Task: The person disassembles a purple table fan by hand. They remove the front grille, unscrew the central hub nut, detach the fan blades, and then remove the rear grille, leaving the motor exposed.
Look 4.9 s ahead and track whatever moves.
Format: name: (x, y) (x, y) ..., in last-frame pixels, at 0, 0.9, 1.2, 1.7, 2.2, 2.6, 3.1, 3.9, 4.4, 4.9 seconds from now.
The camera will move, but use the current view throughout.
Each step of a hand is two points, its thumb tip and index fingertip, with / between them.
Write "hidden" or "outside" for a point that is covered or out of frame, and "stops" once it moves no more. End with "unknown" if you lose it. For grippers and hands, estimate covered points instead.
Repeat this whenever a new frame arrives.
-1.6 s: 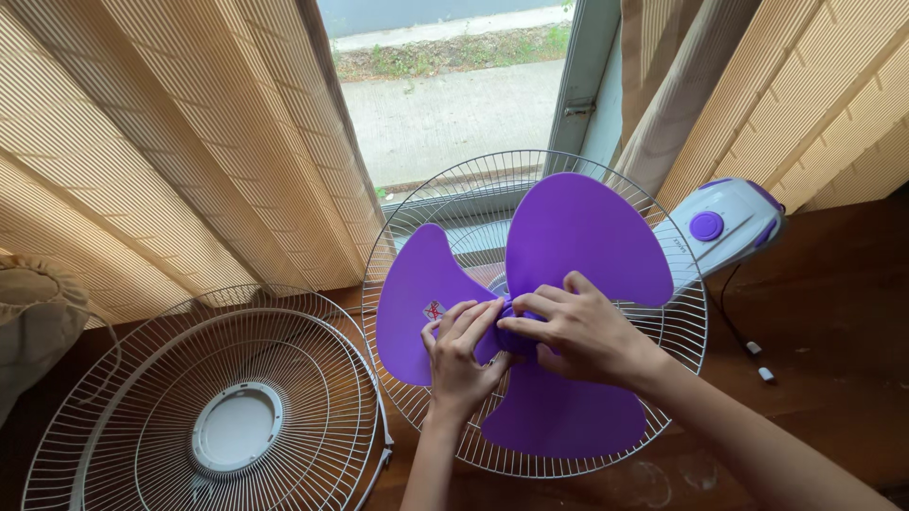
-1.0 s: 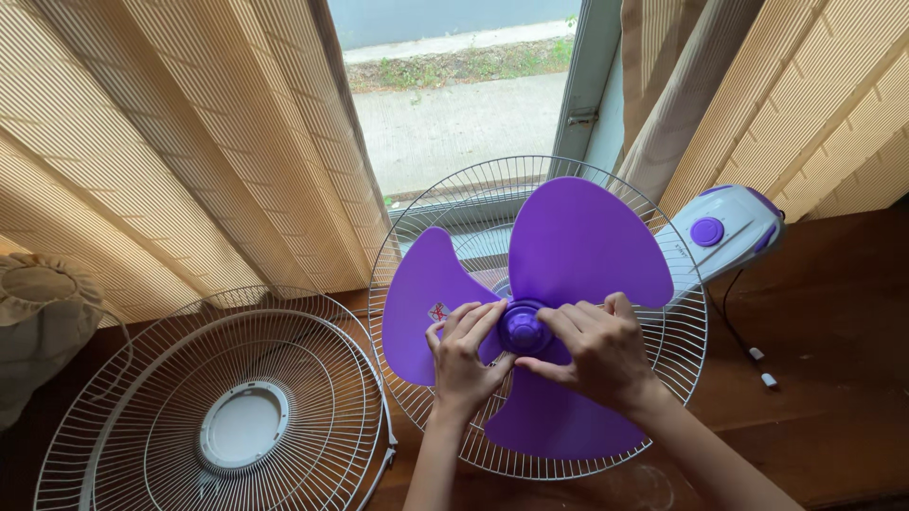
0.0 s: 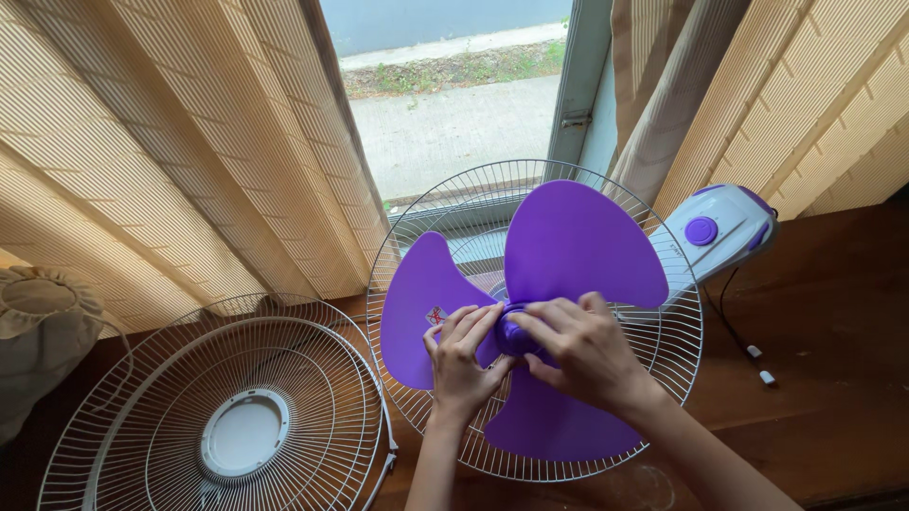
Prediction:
purple hub nut cap: (517, 331) (518, 332) (520, 330) (517, 334) (521, 333) (520, 333) (521, 333) (521, 335) (527, 339) (551, 334)
left hand: (517, 360)/(500, 305) (516, 361)/(503, 307) (521, 359)/(501, 306) (516, 360)/(501, 307) (519, 360)/(501, 305) (517, 361)/(502, 306) (515, 358)/(501, 306) (517, 360)/(503, 307) (520, 359)/(504, 307) (533, 371)/(492, 302)
right hand: (528, 357)/(516, 317) (528, 354)/(510, 318) (519, 360)/(537, 328) (528, 359)/(511, 314) (536, 363)/(551, 350) (523, 358)/(511, 318) (528, 364)/(545, 342) (526, 366)/(520, 319) (528, 367)/(518, 333) (552, 358)/(555, 318)

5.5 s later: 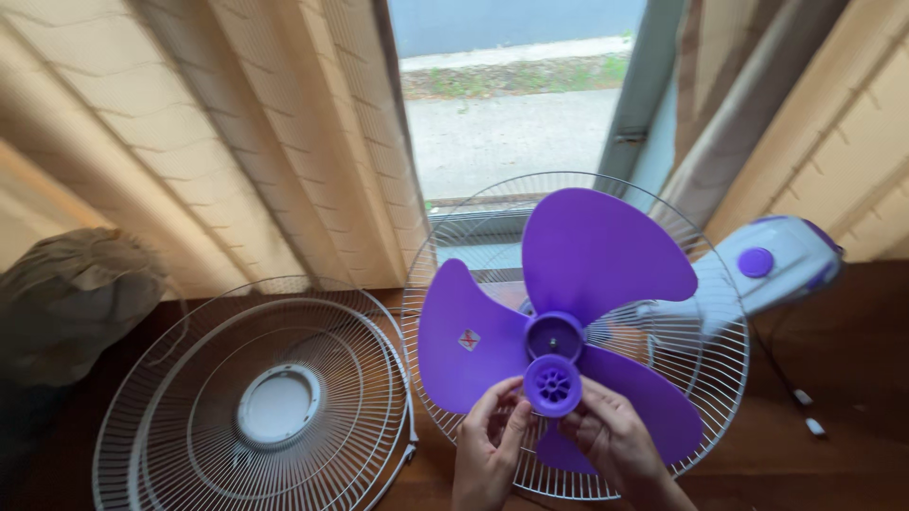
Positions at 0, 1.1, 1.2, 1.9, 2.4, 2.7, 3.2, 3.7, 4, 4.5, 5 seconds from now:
purple hub nut cap: (552, 385) (340, 415) (337, 413) (336, 414) (319, 413) (300, 433) stops
left hand: (529, 403)/(524, 378) (323, 440)/(318, 428) (319, 438)/(312, 427) (320, 436)/(313, 432) (326, 400)/(298, 391) (407, 354)/(397, 334) (512, 331)/(503, 320) (525, 339)/(520, 343) (533, 349)/(530, 355) (546, 340)/(537, 336) (559, 367)/(550, 363)
right hand: (588, 389)/(553, 377) (349, 406)/(343, 400) (343, 403)/(339, 399) (345, 411)/(343, 400) (356, 400)/(354, 380) (416, 383)/(412, 362) (618, 342)/(648, 307) (569, 370)/(592, 359) (559, 351)/(582, 362) (553, 338)/(588, 336) (550, 340)/(586, 337)

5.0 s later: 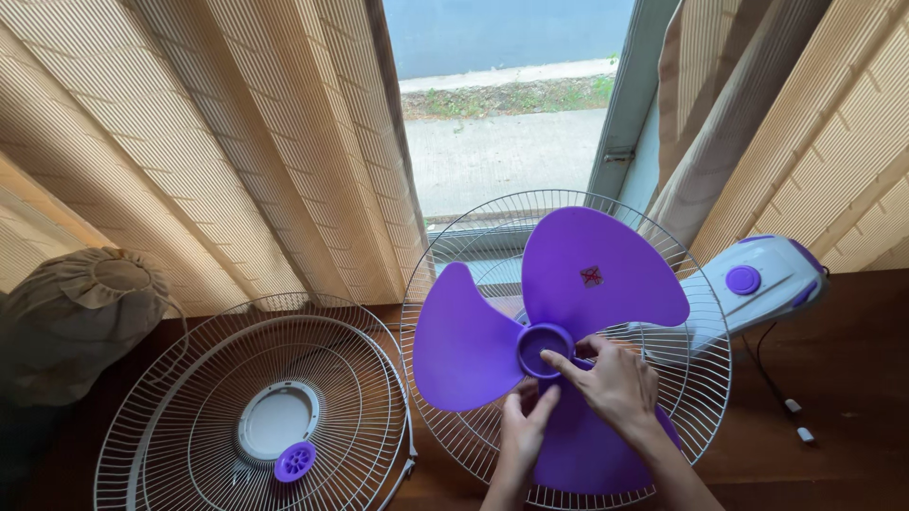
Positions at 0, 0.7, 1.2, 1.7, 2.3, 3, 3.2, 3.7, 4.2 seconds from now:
left hand: (555, 387)/(546, 383) (523, 353)/(513, 347) (534, 367)/(533, 379) (580, 421)/(555, 405) (551, 362)/(540, 321) (548, 360)/(532, 328) (546, 363)/(534, 334) (540, 350)/(533, 337) (545, 360)/(530, 337)
right hand: (544, 360)/(581, 355) (570, 376)/(585, 342) (558, 387)/(590, 382) (541, 363)/(579, 353) (549, 362)/(579, 351) (543, 362)/(581, 353) (550, 370)/(582, 353) (565, 373)/(584, 350) (546, 358)/(581, 350)

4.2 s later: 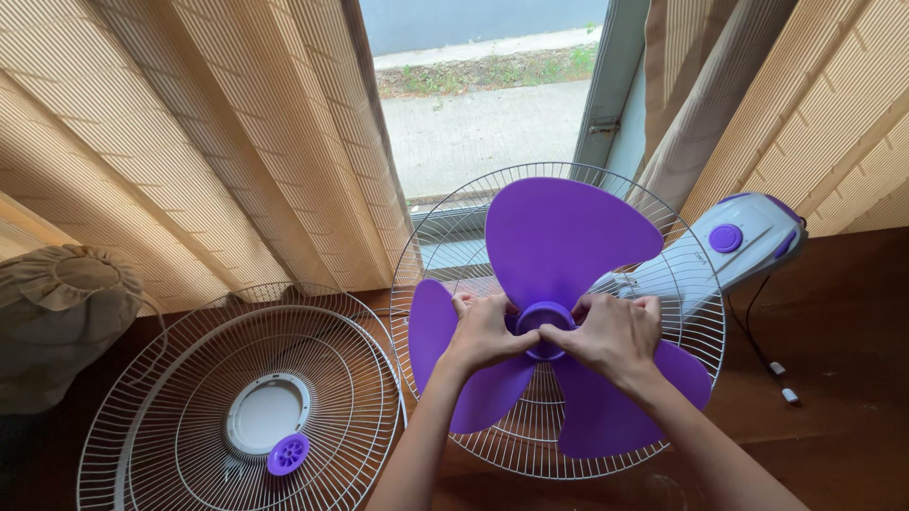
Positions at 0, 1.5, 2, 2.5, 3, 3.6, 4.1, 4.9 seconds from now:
purple three-blade fan propeller: (545, 331) (549, 343) stops
left hand: (541, 338)/(524, 316) (532, 350)/(540, 356) (533, 368)/(546, 365) (550, 417)/(536, 408) (535, 345)/(528, 318) (551, 353)/(531, 329) (552, 355)/(524, 334) (539, 352)/(522, 350)
right hand: (542, 336)/(576, 326) (559, 381)/(566, 360) (574, 367)/(579, 345) (571, 356)/(570, 357) (573, 359)/(567, 342) (575, 352)/(568, 343) (577, 349)/(567, 347) (591, 408)/(595, 383)

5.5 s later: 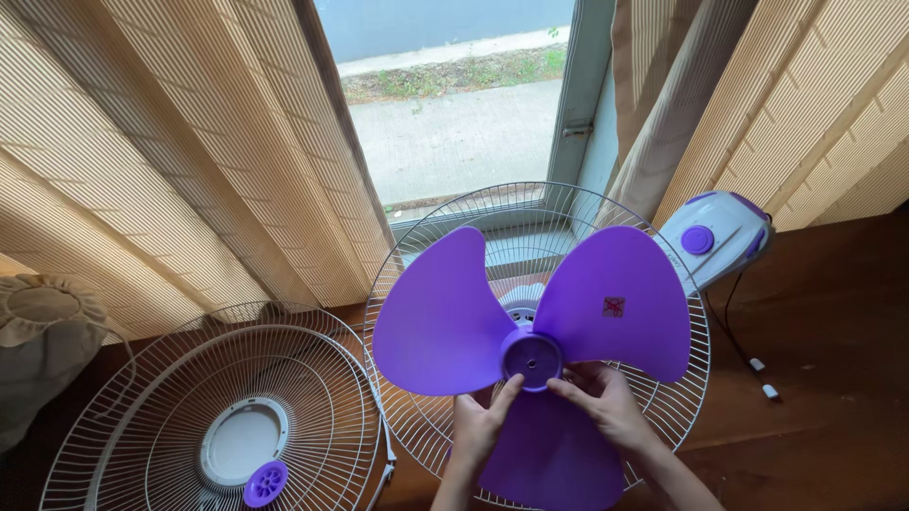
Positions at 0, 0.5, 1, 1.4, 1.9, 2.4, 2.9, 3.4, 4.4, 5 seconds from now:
purple three-blade fan propeller: (531, 361) (536, 367) (541, 373) (495, 390) (333, 405) (231, 427) (244, 423) (258, 422) (228, 436) (228, 436)
left hand: (520, 380)/(508, 372) (522, 389)/(526, 388) (523, 396)/(530, 397) (482, 416)/(487, 412) (322, 464)/(326, 455) outside outside outside (476, 411)/(459, 378) (525, 376)/(508, 333)
right hand: (557, 386)/(554, 366) (557, 389)/(566, 385) (568, 387)/(574, 375) (526, 402)/(521, 395) (368, 398)/(368, 401) (267, 422)/(270, 428) (287, 413)/(288, 421) (298, 410)/(302, 411) (510, 385)/(513, 359) (553, 380)/(560, 335)

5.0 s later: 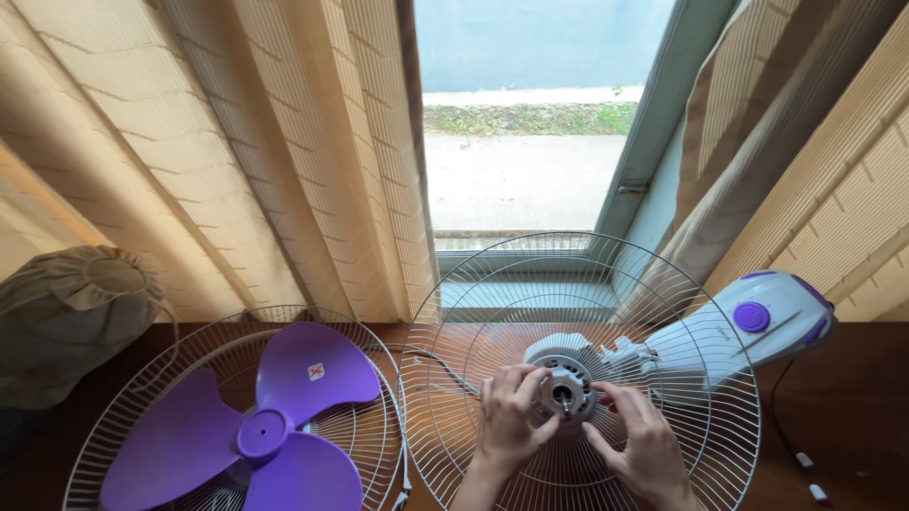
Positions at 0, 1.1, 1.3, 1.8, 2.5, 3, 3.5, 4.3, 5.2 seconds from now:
left hand: (558, 419)/(545, 373) (562, 434)/(545, 360) (564, 433)/(545, 358) (562, 435)/(547, 358) (563, 437)/(544, 355) (547, 415)/(519, 338) (441, 300)/(445, 294) (447, 306)/(444, 293) (549, 400)/(566, 352)
right hand: (586, 427)/(598, 382) (573, 430)/(577, 367) (575, 425)/(570, 369) (567, 420)/(571, 370) (561, 416)/(572, 370) (548, 411)/(591, 372) (557, 409)/(581, 376) (560, 408)/(581, 381) (534, 400)/(594, 396)

